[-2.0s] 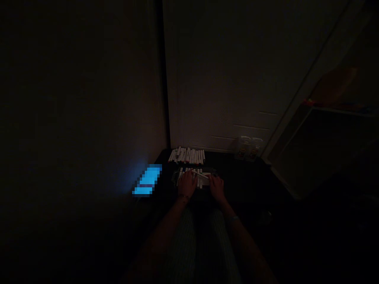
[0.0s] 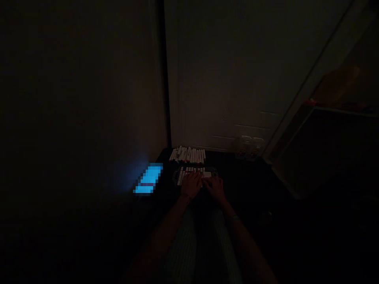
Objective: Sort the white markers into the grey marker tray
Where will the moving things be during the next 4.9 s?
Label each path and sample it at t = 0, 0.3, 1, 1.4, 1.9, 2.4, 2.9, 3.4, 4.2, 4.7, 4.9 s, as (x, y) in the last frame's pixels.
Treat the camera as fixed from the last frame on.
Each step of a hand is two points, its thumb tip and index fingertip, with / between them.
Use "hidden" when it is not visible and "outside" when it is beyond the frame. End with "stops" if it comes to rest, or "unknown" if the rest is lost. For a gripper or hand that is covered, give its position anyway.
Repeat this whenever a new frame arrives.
left hand: (201, 180)/(204, 174) (201, 180)/(204, 174) (204, 182)/(206, 174) (205, 182)/(207, 175) (205, 182)/(207, 176) (205, 182)/(208, 176) (204, 182)/(207, 176) (204, 182)/(208, 176) (208, 189)/(207, 176) stops
right hand: (205, 182)/(203, 180) (204, 183)/(203, 180) (205, 184)/(206, 177) (205, 184)/(208, 175) (205, 184)/(207, 174) (206, 184)/(208, 174) (206, 183)/(207, 175) (211, 180)/(210, 176) (214, 178)/(216, 172) stops

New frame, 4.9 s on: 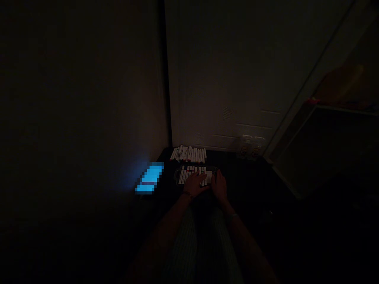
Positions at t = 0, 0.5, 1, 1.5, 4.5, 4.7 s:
white marker: hidden hidden hidden hidden (170, 148) (180, 141)
left hand: (209, 188)/(207, 176) (209, 188)/(207, 176) (209, 188)/(207, 176) (209, 189)/(207, 176) (173, 151)/(171, 149) (180, 143)/(181, 147)
right hand: (214, 177)/(217, 170) (216, 178)/(216, 171) (216, 179)/(216, 172) (216, 179)/(216, 171) (215, 181)/(213, 177) (214, 179)/(212, 176)

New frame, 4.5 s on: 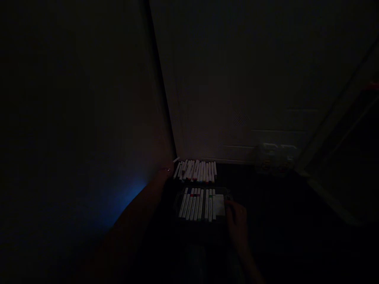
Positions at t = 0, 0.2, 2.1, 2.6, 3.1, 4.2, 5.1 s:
white marker: (175, 161) (184, 154) (228, 197) (227, 196) (236, 197) (215, 199) (214, 197)
left hand: (179, 165)/(177, 162) (185, 156)/(187, 160) (222, 210)/(222, 201) (222, 210)/(221, 206) (221, 209)/(221, 205) (204, 200)/(203, 199) (203, 195)/(204, 194)

